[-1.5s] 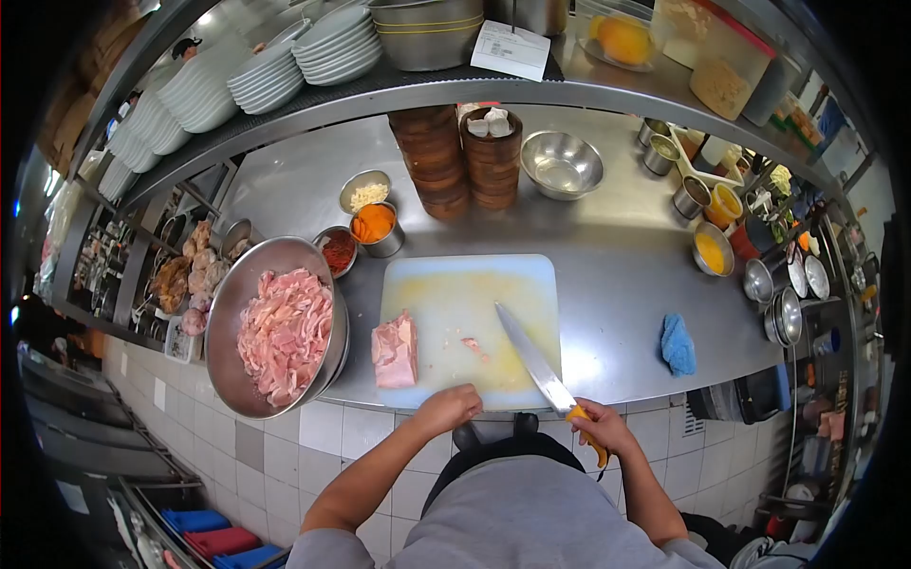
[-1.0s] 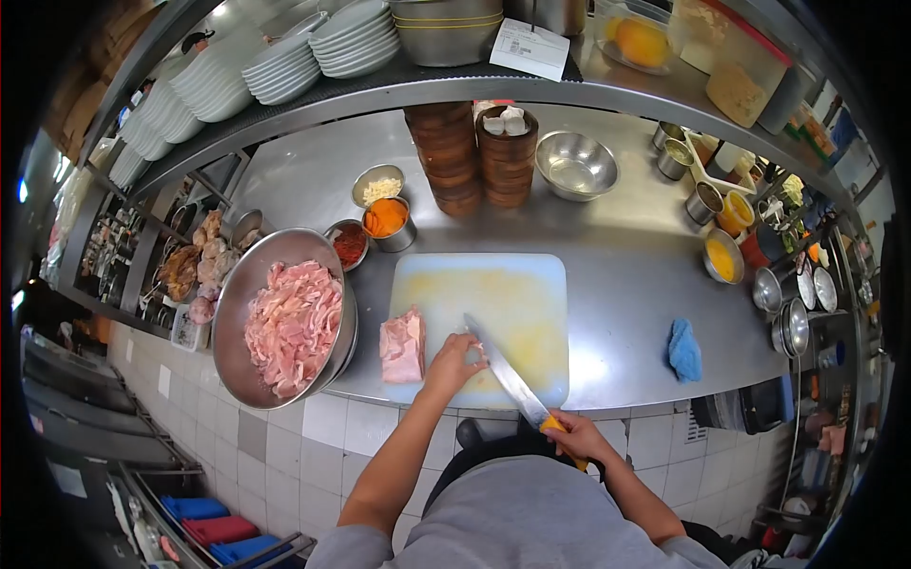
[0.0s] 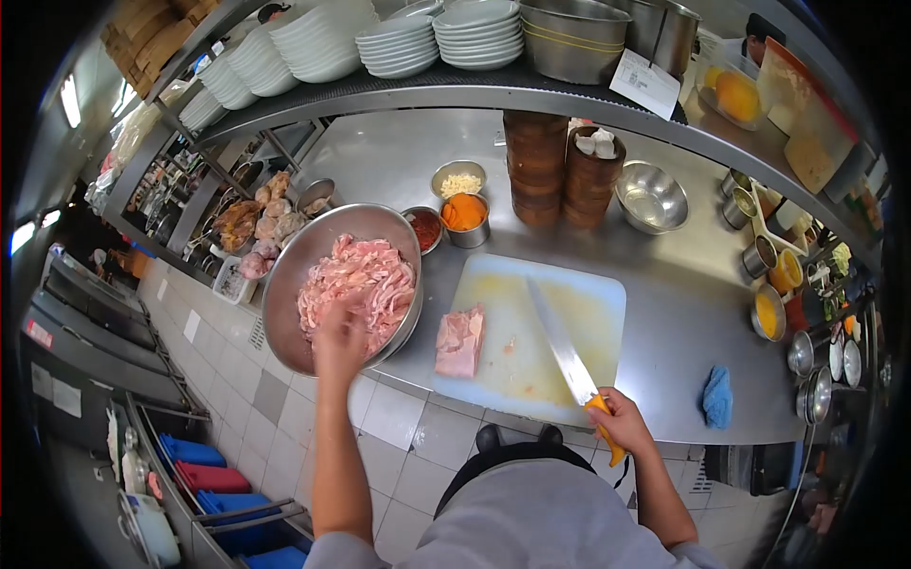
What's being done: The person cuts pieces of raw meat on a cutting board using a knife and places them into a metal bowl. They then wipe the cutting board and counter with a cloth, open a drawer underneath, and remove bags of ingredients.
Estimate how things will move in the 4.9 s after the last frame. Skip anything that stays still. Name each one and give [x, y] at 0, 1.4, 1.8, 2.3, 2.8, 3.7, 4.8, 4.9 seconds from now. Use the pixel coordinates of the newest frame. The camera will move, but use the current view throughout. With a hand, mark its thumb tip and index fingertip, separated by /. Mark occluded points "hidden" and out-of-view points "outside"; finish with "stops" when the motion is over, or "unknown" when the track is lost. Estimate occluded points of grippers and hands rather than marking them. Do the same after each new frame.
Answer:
kitchen knife with yellow handle: [574, 370] [561, 372] [563, 379] [544, 357] [541, 344] [525, 331] [553, 358] [544, 360]
block of raw meat: [458, 343] [521, 350] [525, 350] [525, 350] [521, 350] stops
left hand: [362, 313]/[361, 298] [530, 350]/[527, 332] [531, 352]/[528, 330] [530, 351]/[527, 332] [526, 348]/[523, 334] stops
right hand: [588, 409]/[589, 395] [589, 420]/[592, 406] [592, 437]/[595, 428] [566, 407]/[571, 403] [557, 386]/[566, 377] [542, 378]/[550, 368] [564, 404]/[574, 397] [563, 411]/[573, 403]

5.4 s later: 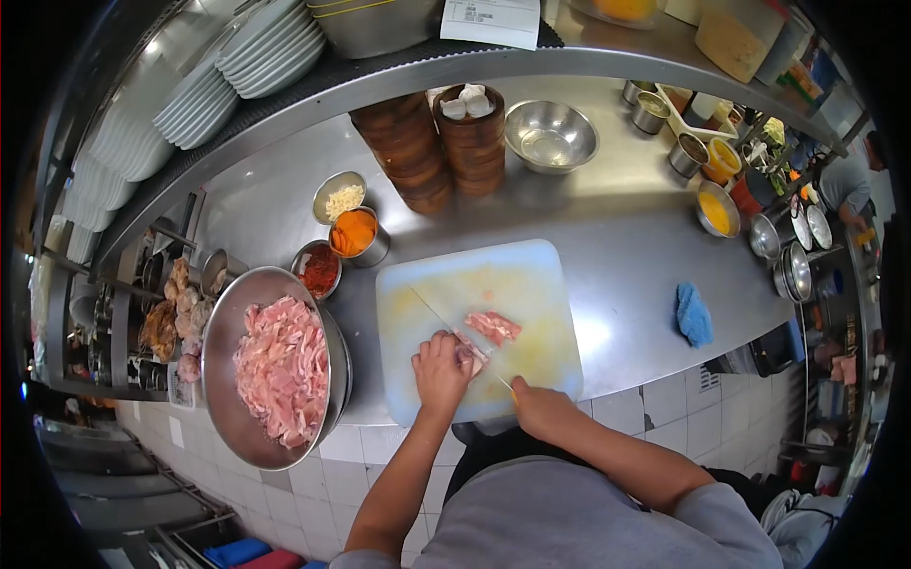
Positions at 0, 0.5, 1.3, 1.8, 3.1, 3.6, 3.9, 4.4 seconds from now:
kitchen knife with yellow handle: [475, 350] [497, 373] [460, 338] [513, 363] [482, 366] [502, 378] [457, 339] [450, 337]
right hand: [519, 400]/[521, 390] [542, 415]/[543, 407] [497, 373]/[498, 364] [551, 406]/[558, 390] [527, 410]/[530, 396] [541, 415]/[545, 408] [496, 375]/[498, 369] [489, 370]/[490, 361]

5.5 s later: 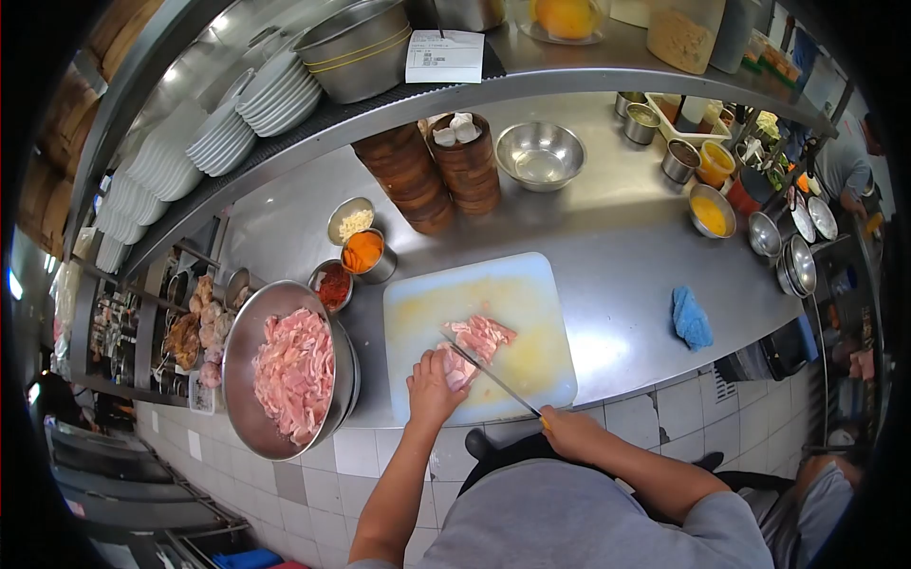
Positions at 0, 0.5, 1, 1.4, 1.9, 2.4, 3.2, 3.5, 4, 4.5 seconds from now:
kitchen knife with yellow handle: [505, 387] [449, 343] [528, 360] [526, 361] [478, 374] [473, 371] [448, 352] [450, 351] [440, 340] [494, 344]
block of raw meat: [453, 367] [454, 368] [425, 358] [440, 367] stops
bunch of raw meat slices: [483, 336] [483, 336] [504, 310] [501, 313] stops
left hand: [463, 386]/[442, 348] [461, 389]/[443, 347] [424, 369]/[423, 344] [422, 356]/[426, 343] [442, 353]/[430, 344] stops
right hand: [543, 428]/[547, 414] [489, 377]/[488, 369] [554, 403]/[562, 387] [553, 405]/[560, 389] [523, 414]/[523, 399] [527, 414]/[523, 403] [497, 389]/[497, 381] [493, 391]/[494, 382] [476, 372]/[477, 366] [522, 385]/[531, 371]

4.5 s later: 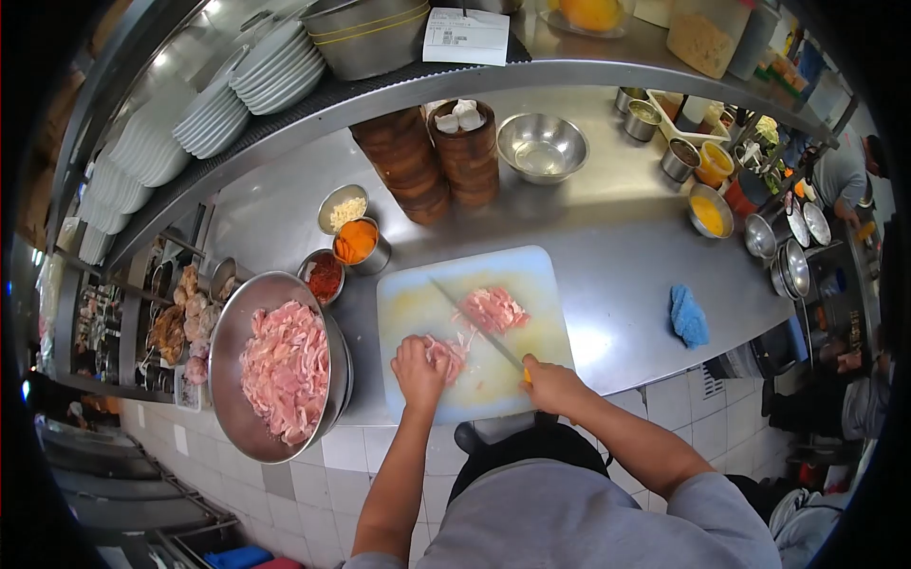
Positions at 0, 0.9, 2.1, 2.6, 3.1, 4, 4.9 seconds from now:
kitchen knife with yellow handle: [494, 340] [476, 370] [502, 389] [468, 357] [484, 350] [475, 367] [558, 359]
block of raw meat: [441, 360] [441, 361] [441, 362] [437, 362] [438, 367] [429, 364] [422, 366]
left hand: [439, 348]/[428, 343] [438, 349]/[429, 343] [437, 351]/[429, 348] [433, 352]/[425, 346] [431, 357]/[422, 354] [422, 355]/[413, 351] [517, 300]/[480, 279]
right hand: [524, 382]/[531, 368] [517, 408]/[521, 398] [546, 432]/[554, 420] [513, 394]/[516, 382] [524, 399]/[532, 386] [521, 399]/[525, 391] [569, 403]/[578, 388]

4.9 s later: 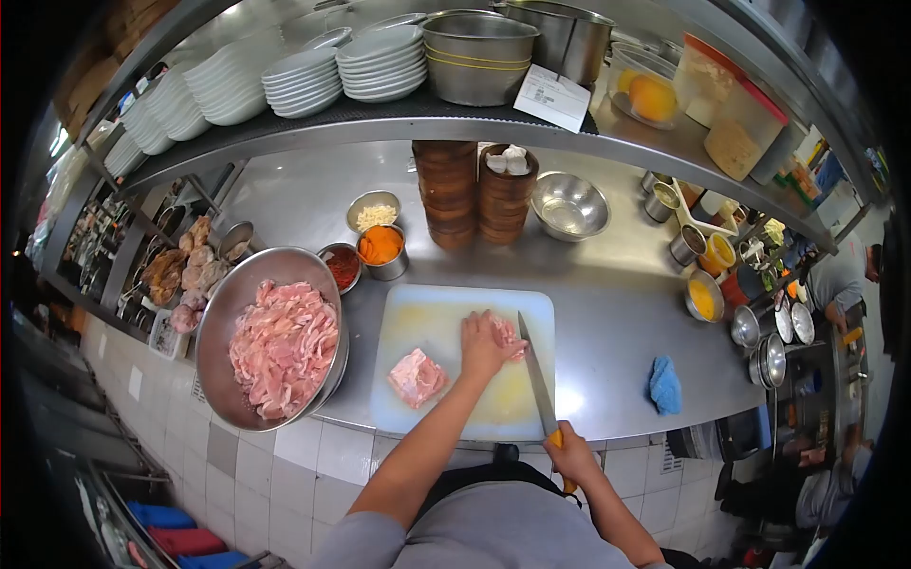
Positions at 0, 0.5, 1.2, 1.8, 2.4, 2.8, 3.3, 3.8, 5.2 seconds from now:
kitchen knife with yellow handle: [542, 398] [507, 385] [529, 365] [501, 387] [520, 395] [526, 384] [517, 381] [480, 383] [472, 370]
block of raw meat: [417, 377] [417, 377] [417, 377] [417, 377] [424, 370] [417, 387] [456, 370] stops
bunch of raw meat slices: [504, 336] [469, 337] [303, 306] hidden hidden hidden hidden hidden hidden
left hand: [517, 338]/[488, 310] [472, 329]/[466, 317] [272, 298]/[292, 267] [342, 377]/[321, 349] [433, 387]/[407, 340] [428, 402]/[380, 360] [459, 392]/[442, 339] [454, 360]/[451, 352] [456, 358]/[454, 354]
right hand: [545, 440]/[555, 429] [513, 430]/[519, 412] [535, 411]/[537, 395] [528, 428]/[528, 408] [548, 448]/[546, 414] [550, 434]/[546, 402] [534, 421]/[540, 404] [516, 431]/[519, 423] [498, 417]/[503, 407]

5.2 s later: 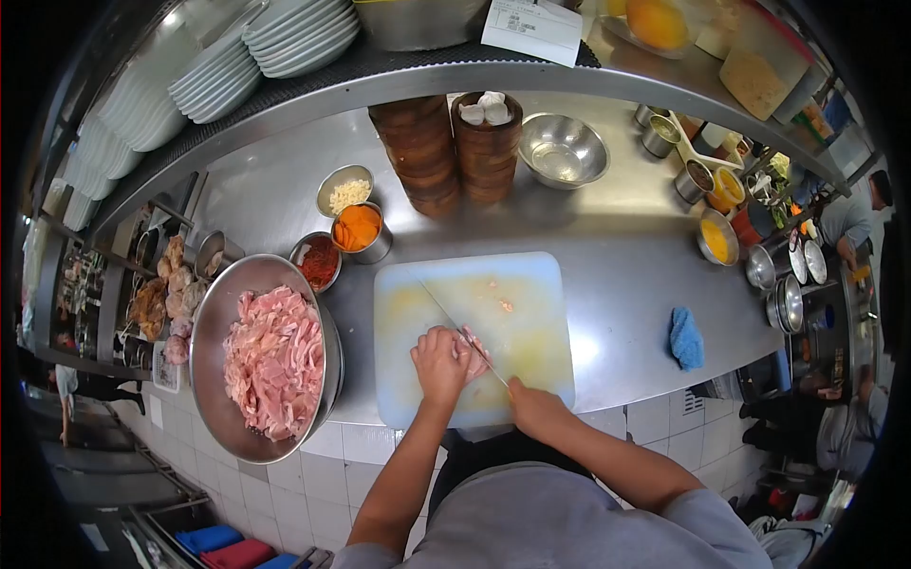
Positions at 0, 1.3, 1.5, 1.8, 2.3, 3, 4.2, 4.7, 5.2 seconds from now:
kitchen knife with yellow handle: [478, 351] [498, 379] [456, 337] [465, 347] [456, 331] [476, 346] [444, 332] [456, 342] [486, 372]
bunch of raw meat slices: hidden [494, 316] [494, 316] [494, 316] [494, 316] [487, 322] [511, 305] stops
right hand: [514, 399]/[517, 387] [548, 428]/[545, 420] [499, 383]/[498, 370] [506, 396]/[508, 385] [490, 372]/[493, 365] [510, 387]/[513, 376] [482, 373]/[483, 363] [494, 384]/[499, 377] [526, 413]/[528, 404]

